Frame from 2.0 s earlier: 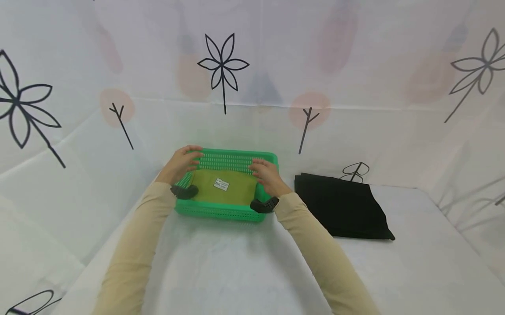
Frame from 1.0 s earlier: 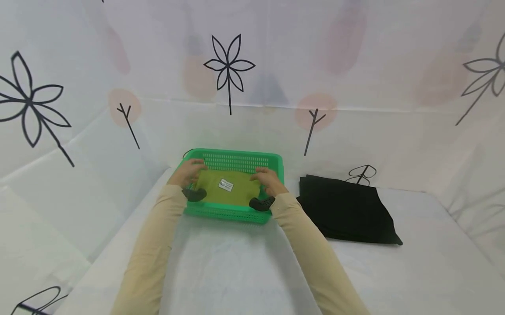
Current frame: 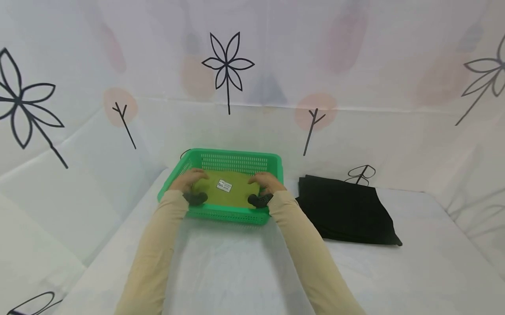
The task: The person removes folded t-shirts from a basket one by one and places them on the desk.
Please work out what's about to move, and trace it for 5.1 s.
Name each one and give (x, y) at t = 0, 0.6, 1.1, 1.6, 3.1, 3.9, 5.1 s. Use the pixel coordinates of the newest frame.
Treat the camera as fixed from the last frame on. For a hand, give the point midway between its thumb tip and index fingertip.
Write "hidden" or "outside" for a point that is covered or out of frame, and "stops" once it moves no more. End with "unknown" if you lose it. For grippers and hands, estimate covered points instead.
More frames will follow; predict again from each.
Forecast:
folded lime-green t-shirt: (226, 190) (226, 190) (227, 189) (227, 190) (228, 186) (229, 180) (238, 174)
left hand: (213, 175) (214, 178) (213, 178) (213, 179) (215, 172) (214, 170) (219, 165)
right hand: (258, 180) (255, 181) (253, 181) (253, 181) (254, 177) (259, 171) (271, 162)

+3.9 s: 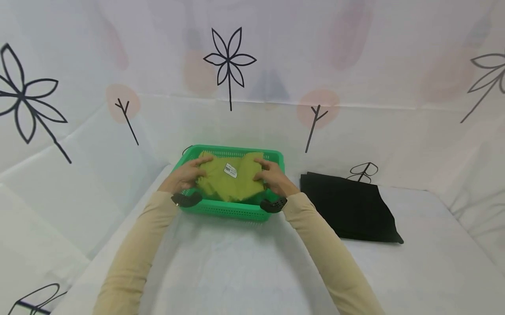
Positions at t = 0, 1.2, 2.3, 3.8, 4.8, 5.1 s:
folded lime-green t-shirt: (230, 177) (240, 171) (254, 172) (286, 191) (315, 207) (327, 216)
left hand: (215, 167) (220, 162) (229, 165) (255, 186) (280, 200) (290, 207)
right hand: (260, 168) (273, 160) (293, 163) (327, 183) (361, 199) (374, 209)

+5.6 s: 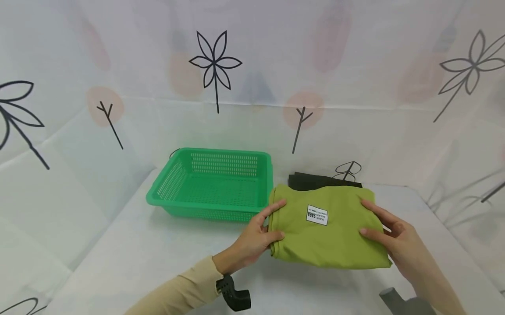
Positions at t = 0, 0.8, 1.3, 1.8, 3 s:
folded lime-green t-shirt: (328, 226) (343, 249) (349, 258) (352, 265) (354, 272)
left hand: (292, 219) (309, 239) (316, 248) (319, 257) (321, 267)
right hand: (371, 216) (384, 238) (389, 248) (392, 255) (392, 266)

